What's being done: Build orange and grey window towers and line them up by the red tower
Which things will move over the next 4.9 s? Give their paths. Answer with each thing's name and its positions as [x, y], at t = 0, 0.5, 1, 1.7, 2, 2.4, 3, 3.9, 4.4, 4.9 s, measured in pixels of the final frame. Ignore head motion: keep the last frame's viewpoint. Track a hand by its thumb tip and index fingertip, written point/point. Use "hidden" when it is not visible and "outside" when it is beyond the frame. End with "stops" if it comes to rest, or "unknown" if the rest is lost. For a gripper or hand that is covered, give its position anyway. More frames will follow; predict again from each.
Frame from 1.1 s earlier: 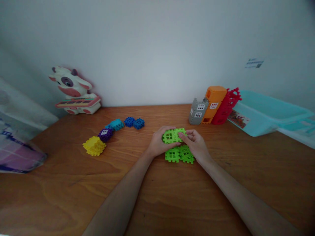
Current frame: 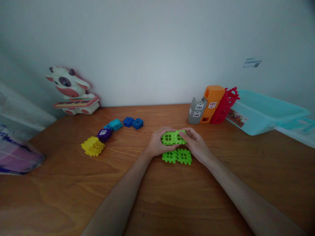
long green window tile assembly: [172, 138] [173, 136] [173, 136] [172, 137] [172, 132] [173, 131] [173, 131] [171, 131] [171, 133] [171, 136]
left hand: [179, 146]/[176, 132] [175, 136]/[173, 127] [176, 137]/[174, 133] [175, 137]/[174, 133] [173, 133]/[170, 128] [177, 141]/[169, 121] [176, 138]/[168, 120] [173, 133]/[169, 123] [173, 132]/[169, 124] [173, 135]/[174, 132]
right hand: [180, 132]/[180, 133] [179, 132]/[180, 133] [177, 136]/[176, 133] [178, 134]/[175, 132] [178, 136]/[177, 128] [180, 133]/[179, 127] [179, 134]/[177, 130] [177, 138]/[177, 127] [179, 136]/[177, 128] [179, 136]/[176, 131]

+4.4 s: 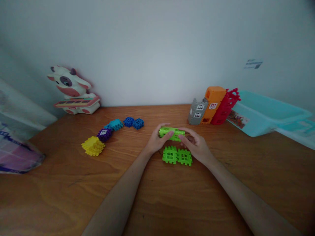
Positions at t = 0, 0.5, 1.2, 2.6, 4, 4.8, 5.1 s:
left hand: [173, 132]/[170, 125] [174, 136]/[174, 132] [174, 137]/[175, 134] [174, 135]/[174, 131] [173, 132]/[174, 130] [176, 136]/[175, 132] [173, 134]/[167, 123]
right hand: [179, 137]/[177, 128] [179, 136]/[177, 131] [179, 136]/[178, 134] [180, 137]/[176, 132] [179, 136]/[178, 130] [179, 136]/[178, 133] [183, 131]/[181, 128]

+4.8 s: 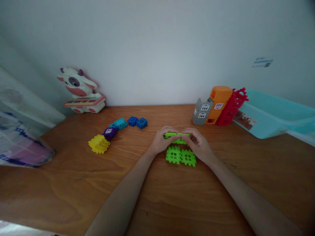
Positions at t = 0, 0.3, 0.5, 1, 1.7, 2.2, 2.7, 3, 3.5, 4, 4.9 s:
long green window tile assembly: [177, 137] [176, 132] [178, 131] [177, 135] [180, 132] stops
green window tile: [174, 154] [174, 154] [174, 154] [174, 154] [174, 154] [174, 154] [174, 154] [173, 154] [174, 153] [173, 153] [167, 136]
green window tile: [188, 157] [188, 157] [188, 157] [188, 157] [188, 157] [188, 157] [188, 157] [189, 156] [189, 157] [189, 154] [194, 136]
left hand: [179, 136]/[178, 133] [177, 135]/[171, 123] [179, 137]/[171, 121] [178, 135]/[177, 129] [176, 134]/[172, 123] [169, 127]/[168, 126] [178, 158]/[177, 144] [180, 167]/[179, 150] [179, 164]/[178, 149] [179, 163]/[179, 147] [174, 137]/[171, 135]
right hand: [183, 136]/[181, 134] [187, 132]/[185, 129] [189, 131]/[187, 125] [183, 137]/[181, 131] [189, 130]/[186, 127] [187, 132]/[191, 128] [186, 140]/[192, 146] [188, 167]/[186, 149] [187, 168]/[184, 152] [188, 161]/[185, 147] [190, 139]/[193, 129]

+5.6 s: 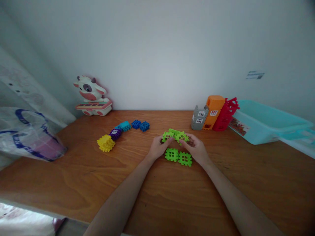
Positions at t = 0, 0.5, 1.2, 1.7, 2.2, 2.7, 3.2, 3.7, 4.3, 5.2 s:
green window tile: [167, 136] [169, 137] [172, 139] [173, 139] [173, 139] [162, 132] [162, 133] [169, 135] [174, 142] [173, 143]
green window tile: [182, 138] [182, 138] [181, 141] [181, 141] [180, 139] [170, 133] [169, 133] [173, 136] [177, 139] hidden
green window tile: [172, 154] [172, 154] [172, 154] [172, 154] [172, 154] [172, 154] [175, 149] [184, 137] [181, 142] [181, 143]
left hand: [173, 138]/[173, 140] [174, 137]/[173, 143] [175, 140]/[173, 147] [176, 143]/[176, 144] [176, 146]/[174, 133] [170, 138]/[164, 128] [159, 127]/[165, 126] [175, 144]/[171, 130] [178, 150]/[176, 134] [178, 151]/[176, 136]
right hand: [179, 140]/[181, 135] [179, 140]/[180, 138] [178, 141]/[179, 146] [177, 142]/[181, 147] [176, 142]/[180, 135] [172, 165]/[171, 151] [175, 151]/[174, 148] [183, 139]/[183, 134] [180, 142]/[181, 140] [177, 142]/[180, 141]

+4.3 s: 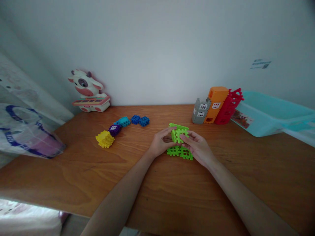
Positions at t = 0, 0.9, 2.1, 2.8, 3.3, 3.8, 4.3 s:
left hand: [179, 144]/[177, 128] [179, 145]/[177, 130] [175, 137]/[176, 128] [177, 142]/[181, 131] [178, 143]/[181, 132] [176, 137]/[178, 132] [176, 141]/[176, 127]
right hand: [181, 136]/[182, 134] [178, 136]/[181, 135] [182, 137]/[185, 129] [181, 141]/[182, 131] [181, 142]/[181, 132] [177, 146]/[177, 134] [178, 142]/[181, 127]

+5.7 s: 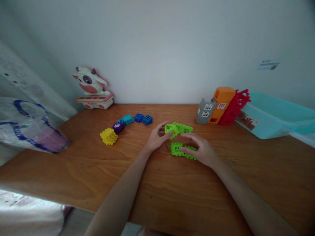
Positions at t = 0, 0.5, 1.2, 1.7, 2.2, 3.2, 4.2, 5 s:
green window tile: [169, 129] [164, 133] stops
green window tile: [174, 128] [168, 132] stops
green window tile: [173, 133] [167, 136] hidden hidden hidden hidden hidden hidden
green window tile: [177, 148] [177, 148] [181, 135] [179, 135] [182, 139] [176, 136] stops
green window tile: [190, 152] [187, 151] [187, 137] [197, 129] [203, 132] [200, 135] [191, 137] [191, 138]
left hand: [174, 133]/[170, 122] [167, 137]/[165, 125] [179, 132]/[182, 134] [179, 132]/[180, 133] [183, 136]/[180, 142] [183, 136]/[181, 134] stops
right hand: [181, 148]/[180, 136] [177, 155]/[175, 144] [182, 144]/[186, 129] [195, 133]/[196, 123] [209, 126]/[195, 126] [189, 134]/[196, 137] [185, 137]/[183, 137] [185, 137]/[183, 138]

